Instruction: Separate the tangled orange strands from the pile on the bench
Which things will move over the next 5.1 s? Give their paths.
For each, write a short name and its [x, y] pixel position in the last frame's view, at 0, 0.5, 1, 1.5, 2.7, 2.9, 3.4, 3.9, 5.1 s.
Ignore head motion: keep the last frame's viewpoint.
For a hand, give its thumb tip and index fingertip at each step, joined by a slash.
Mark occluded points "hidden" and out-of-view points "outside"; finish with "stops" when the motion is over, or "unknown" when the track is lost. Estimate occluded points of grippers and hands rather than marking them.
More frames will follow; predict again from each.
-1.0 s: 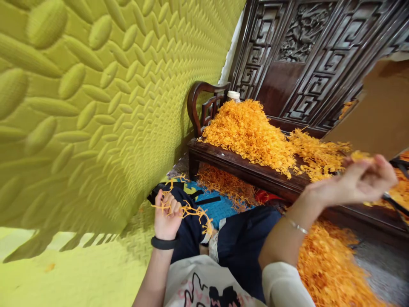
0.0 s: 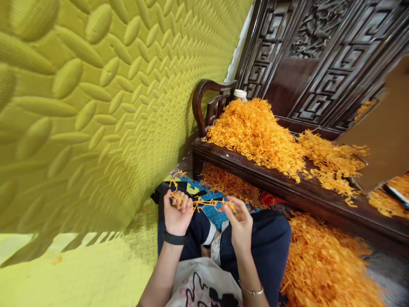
bare orange branched strand: [197, 203] [227, 229] [216, 235] [178, 223] [201, 209] [204, 209] [222, 207] [255, 176] hidden
left hand: [171, 191]/[173, 206] [206, 199]/[201, 219] [199, 204]/[194, 222] [166, 210]/[160, 220] [195, 208]/[203, 196] [199, 204]/[206, 196] [198, 200]/[204, 198] [198, 195]/[196, 189] [189, 201]/[184, 188]
right hand: [226, 207]/[228, 200] [268, 211]/[270, 208] unknown

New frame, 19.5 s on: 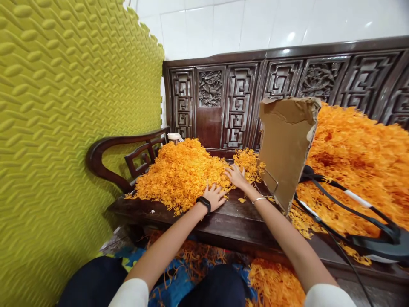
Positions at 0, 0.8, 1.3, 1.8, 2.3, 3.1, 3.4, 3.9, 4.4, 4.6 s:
tangled bunch of orange strands: [248, 165] [248, 165] [248, 165] [248, 165] [242, 170] [241, 167] [243, 168] [242, 169] [241, 158] [240, 151]
left hand: [226, 199]/[228, 193] [216, 195]/[221, 189] unknown
right hand: [226, 172]/[225, 170] [219, 174]/[216, 164] unknown

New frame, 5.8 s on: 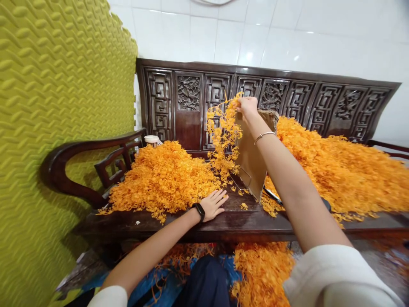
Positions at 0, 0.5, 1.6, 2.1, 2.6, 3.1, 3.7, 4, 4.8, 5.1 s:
tangled bunch of orange strands: [224, 136] [224, 133] [212, 146] [217, 141] [208, 135] [204, 130] [188, 141] [186, 140] [195, 140] [200, 138]
left hand: [225, 210]/[230, 196] [212, 171]/[203, 157] [213, 153]/[207, 154] [211, 160]/[207, 158] [206, 166]/[204, 172] [209, 166]/[206, 163] [198, 144]/[193, 141] [182, 147]/[181, 153] [176, 168]/[173, 167] [170, 172]/[166, 168]
right hand: [239, 98]/[236, 99] [241, 88]/[241, 91] [211, 129]/[210, 125] [220, 123]/[219, 121] [219, 118]/[221, 118] [214, 116]/[218, 119] [193, 139]/[205, 142] unknown

